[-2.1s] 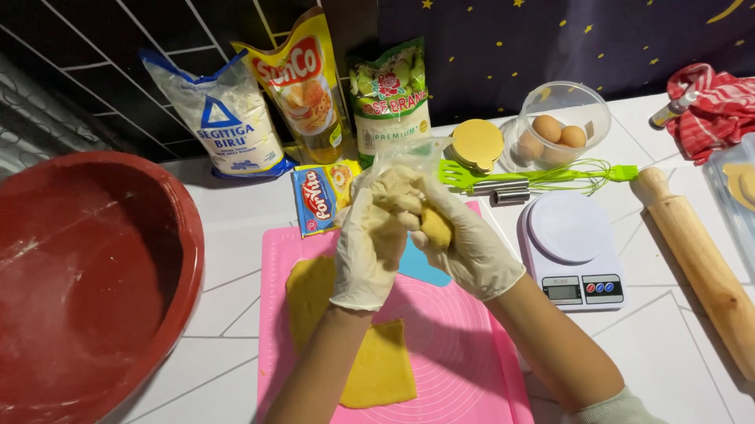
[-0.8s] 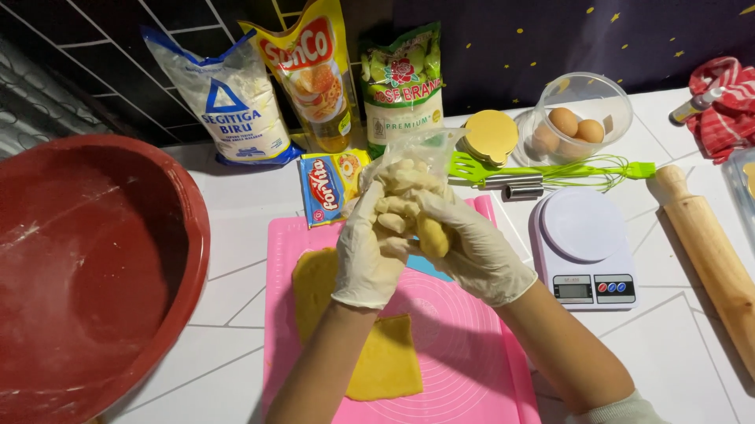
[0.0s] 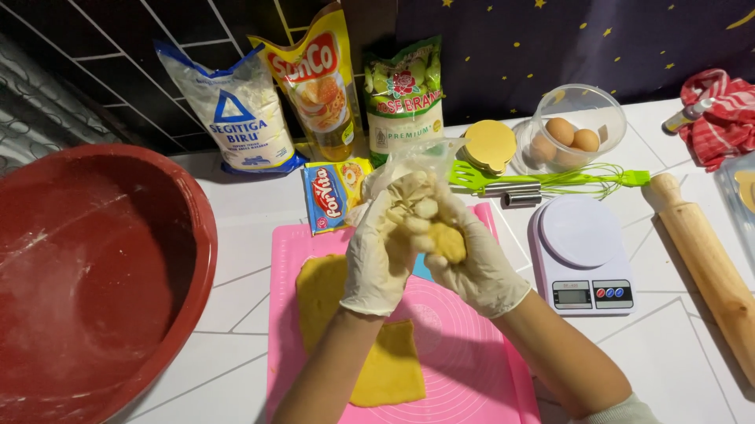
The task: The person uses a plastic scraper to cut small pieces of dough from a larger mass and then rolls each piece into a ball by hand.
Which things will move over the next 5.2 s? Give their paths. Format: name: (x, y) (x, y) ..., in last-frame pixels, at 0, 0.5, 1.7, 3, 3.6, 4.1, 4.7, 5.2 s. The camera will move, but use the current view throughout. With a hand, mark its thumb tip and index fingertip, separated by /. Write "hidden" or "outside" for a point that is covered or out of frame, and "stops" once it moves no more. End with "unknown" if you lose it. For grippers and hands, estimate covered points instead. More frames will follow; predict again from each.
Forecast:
small yellow dough ball: (446, 241) (426, 223) (453, 237) (399, 241) (381, 237) (371, 251) (367, 255) (396, 265)
left hand: (388, 185)/(415, 169) (388, 190)/(404, 186) (377, 196)/(405, 192) (340, 188)/(385, 164) (338, 174)/(386, 161) (333, 180)/(383, 168) (338, 187)/(388, 165) (354, 187)/(410, 161)
right hand: (440, 190)/(420, 212) (432, 189)/(405, 183) (440, 185)/(408, 198) (369, 255)/(363, 195) (384, 266)/(371, 208) (384, 291)/(365, 215) (372, 302)/(351, 251) (396, 285)/(387, 238)

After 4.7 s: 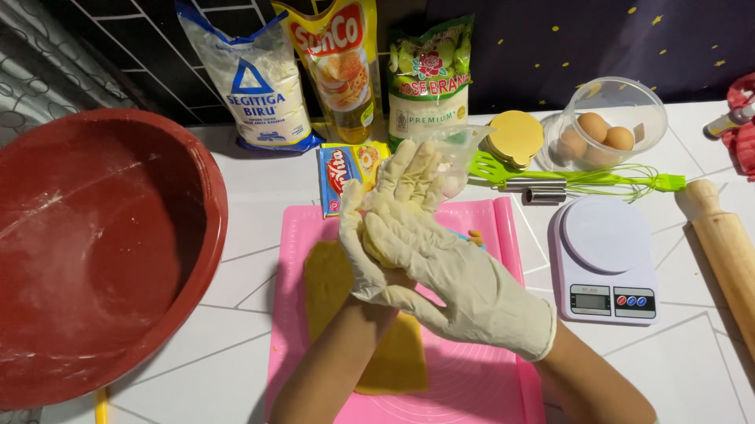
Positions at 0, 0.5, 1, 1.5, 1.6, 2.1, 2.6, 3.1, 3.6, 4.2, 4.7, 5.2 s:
small yellow dough ball: (380, 241) (408, 255) (468, 194) (442, 199) (446, 205) (441, 222) (425, 176) (468, 168) (368, 213) (397, 226) (408, 224) (418, 232)
left hand: (354, 168)/(409, 148) (371, 170)/(432, 147) (457, 198)/(466, 178) (450, 216)/(442, 181) (449, 215)/(443, 185) (415, 207)/(422, 195) (410, 191)/(424, 179) (386, 163)/(421, 152) (355, 168)/(368, 190) (371, 168)/(427, 150) (376, 173)/(417, 145) (386, 165)/(440, 143)
right hand: (382, 292)/(363, 236) (408, 276)/(402, 226) (466, 179)/(463, 166) (459, 193)/(463, 163) (453, 198)/(460, 160) (430, 221)/(422, 175) (438, 207)/(457, 140) (488, 153)/(473, 143) (448, 218)/(432, 197) (395, 278)/(391, 197) (407, 254)/(402, 183) (407, 272)/(408, 188)

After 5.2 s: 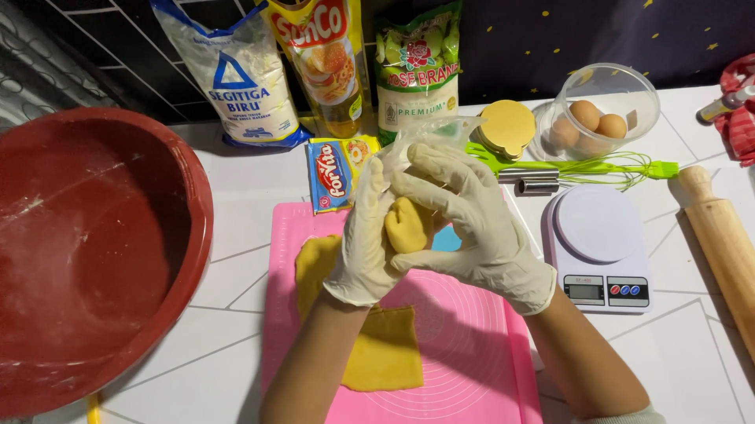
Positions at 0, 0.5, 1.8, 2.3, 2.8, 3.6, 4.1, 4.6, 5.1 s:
small yellow dough ball: (408, 226) (412, 198) (432, 202) (446, 222) (447, 219) (446, 223) (426, 195) (365, 218) (406, 220)
left hand: (373, 158)/(429, 134) (398, 176)/(441, 185) (431, 240)/(404, 177) (423, 205)/(438, 190) (427, 192)/(439, 193) (424, 217)/(442, 204) (404, 186)/(412, 165) (332, 159)/(358, 202) (365, 166)/(411, 145)
right hand: (397, 267)/(396, 181) (433, 230)/(443, 170) (391, 237)/(414, 155) (398, 244)/(417, 165) (411, 256)/(414, 176) (440, 190)/(424, 161) (418, 224)/(427, 154) (471, 193)/(441, 161) (422, 253)/(418, 146)

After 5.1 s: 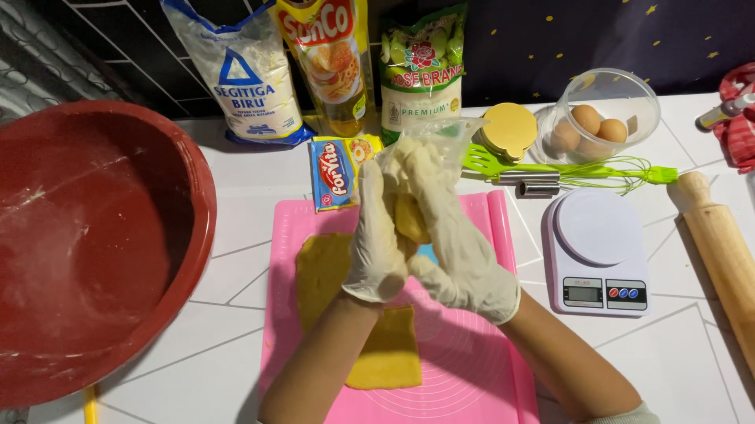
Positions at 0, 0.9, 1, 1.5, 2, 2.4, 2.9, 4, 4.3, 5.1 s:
small yellow dough ball: (410, 218) (428, 250) (427, 251) (431, 251) (407, 246) (386, 235) (397, 214) (383, 187) (367, 212) (378, 209)
left hand: (370, 164)/(415, 144) (405, 211)/(416, 170) (406, 214)/(411, 172) (403, 205)/(414, 163) (365, 173)/(433, 144) (353, 166)/(377, 227) (387, 160)/(397, 142) (365, 159)/(383, 153) (342, 160)/(357, 188) (352, 161)/(376, 187)
right hand: (427, 251)/(424, 145) (487, 249)/(423, 163) (477, 239)/(415, 163) (482, 221)/(412, 157) (537, 185)/(447, 138) (602, 177)/(499, 170) (407, 221)/(413, 197) (484, 160)/(463, 187) (480, 167)/(456, 193) (483, 173)/(449, 195)

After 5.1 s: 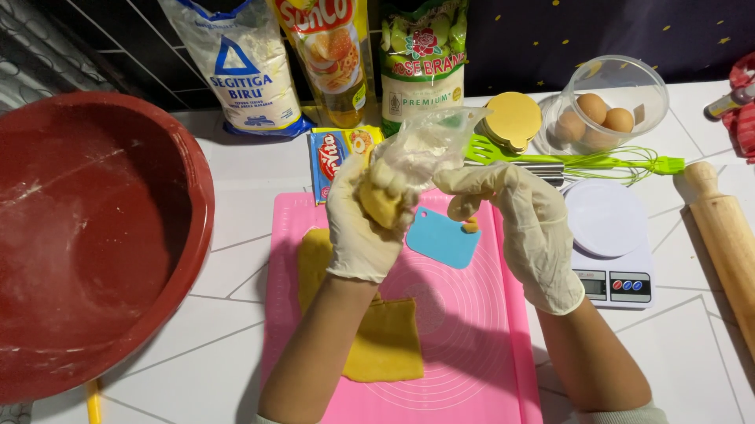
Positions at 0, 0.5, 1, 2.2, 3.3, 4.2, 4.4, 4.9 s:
left hand: (353, 153)/(378, 179) (347, 144)/(385, 185) (351, 155)/(384, 137) (359, 150)/(385, 162) (350, 145)/(386, 155) (356, 145)/(366, 193) (355, 150)/(374, 192) (354, 156)/(375, 172)
right hand: (488, 164)/(453, 187) (485, 169)/(448, 195) (482, 172)/(443, 202) (475, 176)/(439, 207) (467, 182)/(442, 213) (461, 184)/(439, 215) (467, 184)/(437, 215) (472, 178)/(437, 210)

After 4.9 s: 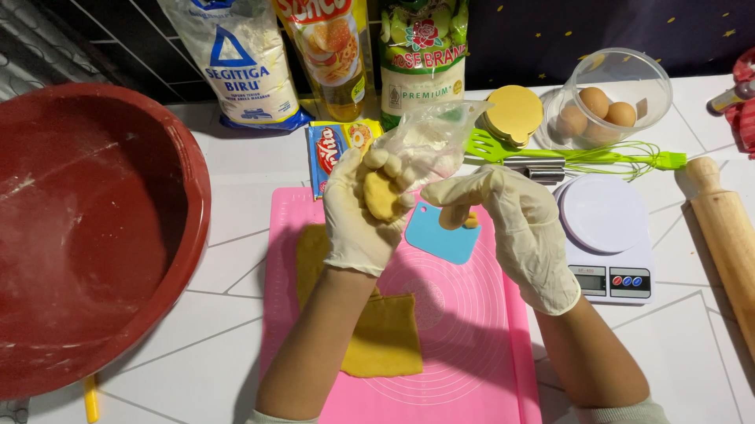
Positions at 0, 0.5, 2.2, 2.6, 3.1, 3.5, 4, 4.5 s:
small yellow dough ball: (382, 196) (392, 170) (362, 193) (370, 202) (376, 185) (377, 193) (374, 200) (379, 184)
left hand: (352, 150)/(374, 167) (370, 153)/(387, 139) (337, 139)/(366, 175) (355, 135)/(370, 180) (366, 137)/(389, 146) (366, 144)/(391, 169) (346, 137)/(370, 181) (361, 135)/(387, 154)

